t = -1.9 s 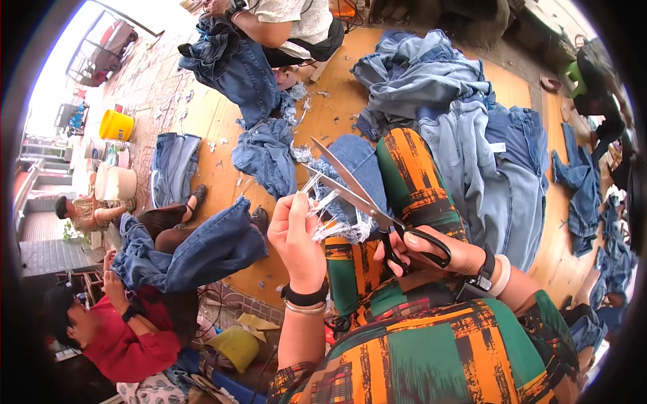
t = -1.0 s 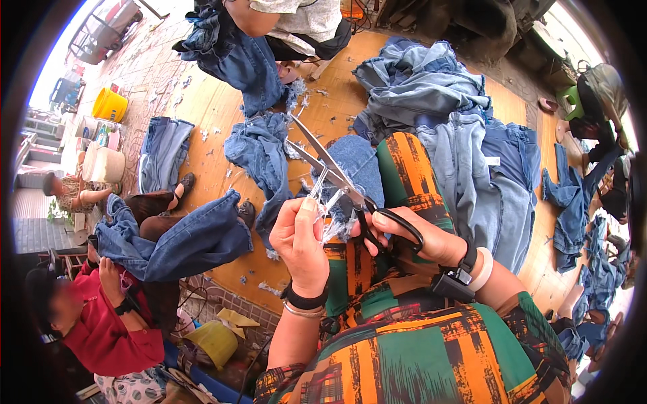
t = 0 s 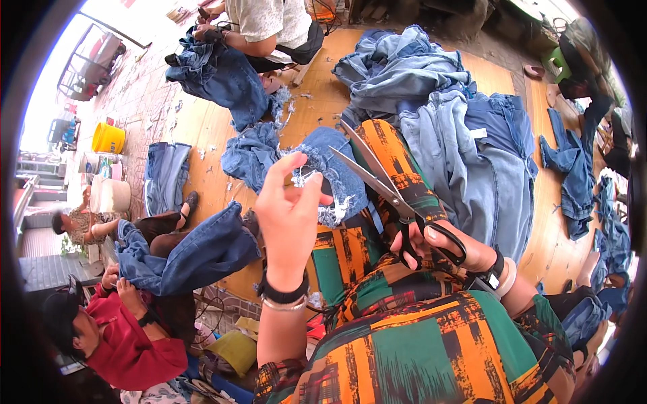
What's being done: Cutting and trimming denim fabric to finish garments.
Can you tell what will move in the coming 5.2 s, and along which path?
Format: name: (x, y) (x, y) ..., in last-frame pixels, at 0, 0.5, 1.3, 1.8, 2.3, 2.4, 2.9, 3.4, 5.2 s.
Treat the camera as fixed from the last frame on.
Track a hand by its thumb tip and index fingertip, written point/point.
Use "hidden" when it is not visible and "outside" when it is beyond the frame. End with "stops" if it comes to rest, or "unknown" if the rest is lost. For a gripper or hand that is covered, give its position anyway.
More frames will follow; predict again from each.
large black-handled scissors: (404, 209) (407, 213) (391, 229) (358, 213) (359, 216) (368, 213) (390, 215) (402, 206) (392, 210)
left hand: (313, 177)/(299, 159) (323, 178)/(325, 186) (303, 188)/(308, 193) (301, 190)/(305, 196) (260, 198)/(260, 205) (244, 207)/(245, 214) (291, 184)/(274, 160) (281, 167)/(289, 172) (291, 191)/(291, 198)
right hand: (426, 228)/(397, 249) (430, 231)/(398, 253) (412, 254)/(395, 262) (363, 226)/(368, 243) (365, 235)/(366, 242) (378, 237)/(372, 241) (409, 244)/(397, 248) (427, 238)/(406, 245) (420, 234)/(397, 245)

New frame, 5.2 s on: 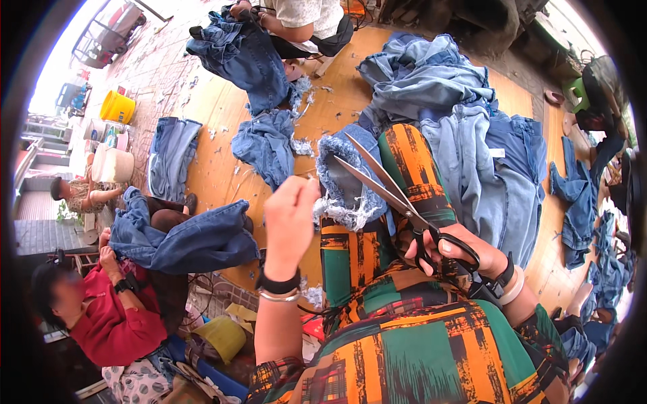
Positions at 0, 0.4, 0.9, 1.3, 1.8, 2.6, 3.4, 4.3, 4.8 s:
large black-handled scissors: (414, 218) (415, 219) (406, 239) (390, 215) (405, 189) (407, 243) (404, 216) (395, 241) (412, 203)
left hand: (311, 184)/(310, 191) (329, 170)/(320, 173) (293, 174)/(303, 188) (286, 180)/(297, 191) (284, 198)/(270, 180) (299, 203)/(305, 206) (329, 220)/(329, 214) (305, 225)/(313, 230) (291, 235)/(289, 225)
right hand: (441, 246)/(413, 254) (440, 248)/(412, 256) (435, 265)/(411, 273) (419, 240)/(389, 254) (431, 215)/(391, 235) (432, 266)/(410, 274) (431, 243)/(399, 253) (419, 264)/(401, 272) (438, 227)/(398, 243)

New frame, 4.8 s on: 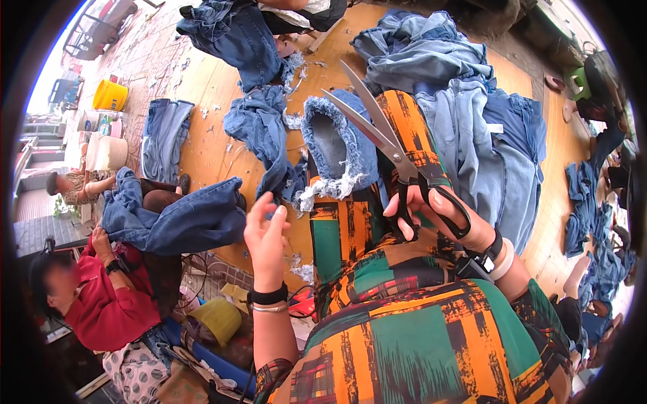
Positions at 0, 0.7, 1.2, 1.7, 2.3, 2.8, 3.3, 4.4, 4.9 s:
large black-handled scissors: (404, 169) (425, 200) (422, 246) (391, 237) (380, 229) (393, 216) (415, 202) (414, 203) (421, 200)
blue jeans with frayed hem: (341, 144) (344, 148) (341, 147) (342, 150) (352, 148) (346, 141) (346, 141) (346, 141) (347, 131)
tuft of white denim threads: (326, 189) (330, 196) (316, 207) (329, 207) (350, 206) (298, 208) (309, 169) (285, 205) hidden
left hand: (281, 207)/(279, 197) (319, 203)/(319, 213) (304, 206)/(307, 220) (319, 212)/(323, 225) (347, 213)/(355, 227) (288, 212)/(293, 225) (315, 206)/(308, 194) (257, 234)/(256, 235) (354, 168)/(343, 138)
right hand: (432, 193)/(391, 212) (453, 230)/(419, 240) (450, 272)/(429, 268) (412, 264)/(397, 269) (400, 255)/(374, 266) (411, 249)/(388, 261) (431, 233)/(401, 242) (431, 229)/(402, 242) (437, 227)/(407, 241)

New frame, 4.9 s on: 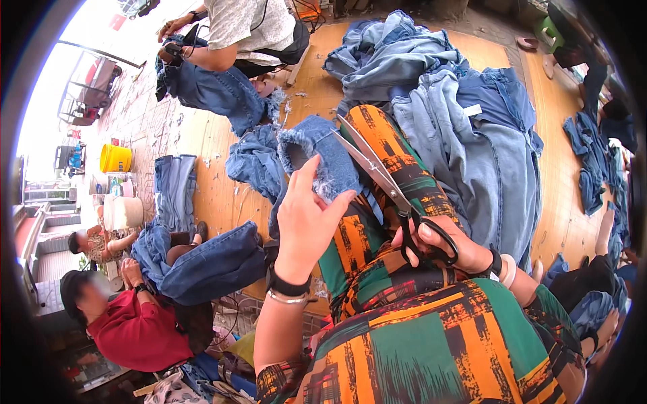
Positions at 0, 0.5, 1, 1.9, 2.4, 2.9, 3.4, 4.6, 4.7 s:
large black-handled scissors: (401, 203) (396, 206) (407, 218) (389, 220) (411, 216) (409, 229) (371, 196) (404, 213) (412, 227)
left hand: (335, 188)/(318, 164) (329, 189)/(323, 190) (308, 196)/(315, 206) (318, 198)/(324, 208) (307, 200)/(315, 212) (305, 200)/(310, 208) (287, 210)/(295, 218) (313, 193)/(311, 198) (306, 191)/(305, 200)
right hand: (420, 225)/(398, 244) (415, 227)/(395, 246) (435, 241)/(410, 258) (413, 232)/(394, 259) (438, 237)/(416, 252) (436, 253)/(423, 263) (396, 217)/(377, 237) (428, 234)/(407, 250) (437, 242)/(418, 259)

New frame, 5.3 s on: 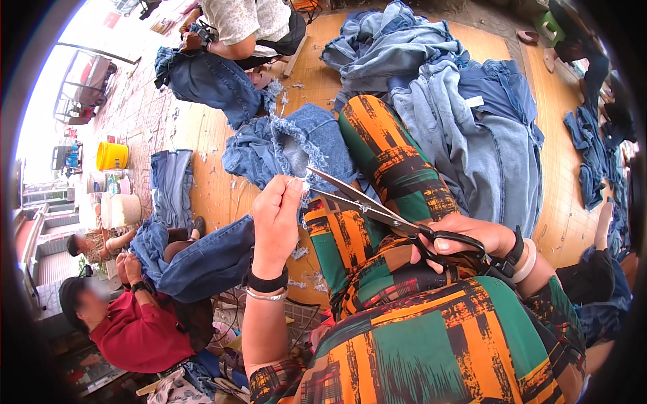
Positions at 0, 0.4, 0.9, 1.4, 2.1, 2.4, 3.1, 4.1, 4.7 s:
large black-handled scissors: (404, 226) (403, 228) (403, 226) (403, 223) (405, 228) (402, 227) (357, 200) (378, 192) (394, 190)
left hand: (297, 183)/(298, 192) (295, 183)/(301, 196) (296, 183)/(301, 194) (316, 181)/(312, 195) (295, 175)/(299, 195) (293, 177)/(298, 195) (310, 191)/(312, 197) (289, 248)/(289, 242) (325, 164)/(331, 169)
right hand: (432, 245)/(419, 263) (433, 245)/(417, 265) (433, 243)/(416, 262) (430, 236)/(412, 259) (437, 244)/(420, 263) (427, 244)/(410, 264) (391, 197)/(365, 246) (402, 210)/(382, 237) (419, 213)/(393, 236)

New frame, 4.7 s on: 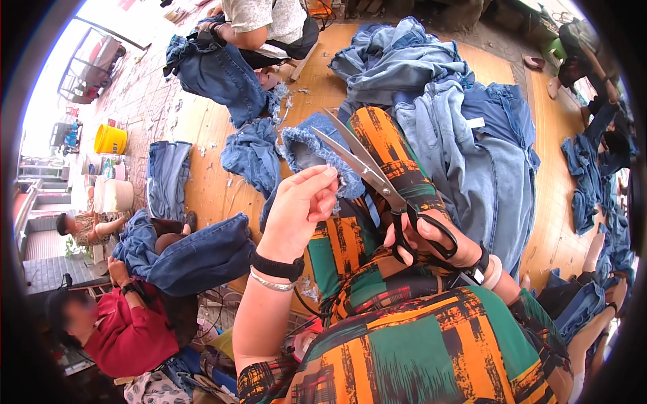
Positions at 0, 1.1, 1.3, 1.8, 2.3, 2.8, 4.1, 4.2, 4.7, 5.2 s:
large black-handled scissors: (394, 200) (406, 232) (394, 214) (398, 179) (398, 183) (400, 184) (411, 208) (416, 206) (414, 223) (418, 217)
left hand: (329, 169)/(335, 175) (317, 189)/(332, 199) (327, 191)/(342, 202) (311, 171)/(318, 178) (330, 145)/(331, 150) (328, 142)/(326, 154) (313, 176)/(316, 176) (313, 184)/(316, 184) (302, 187)/(308, 188) (280, 189)/(285, 189)
right hand: (417, 223)/(390, 244) (423, 256)/(410, 264) (412, 239)/(394, 253) (418, 203)/(388, 222) (419, 208)/(392, 225) (419, 206)/(391, 227) (431, 232)/(411, 244) (437, 233)/(416, 245) (439, 245)/(422, 259) (443, 240)/(419, 257)

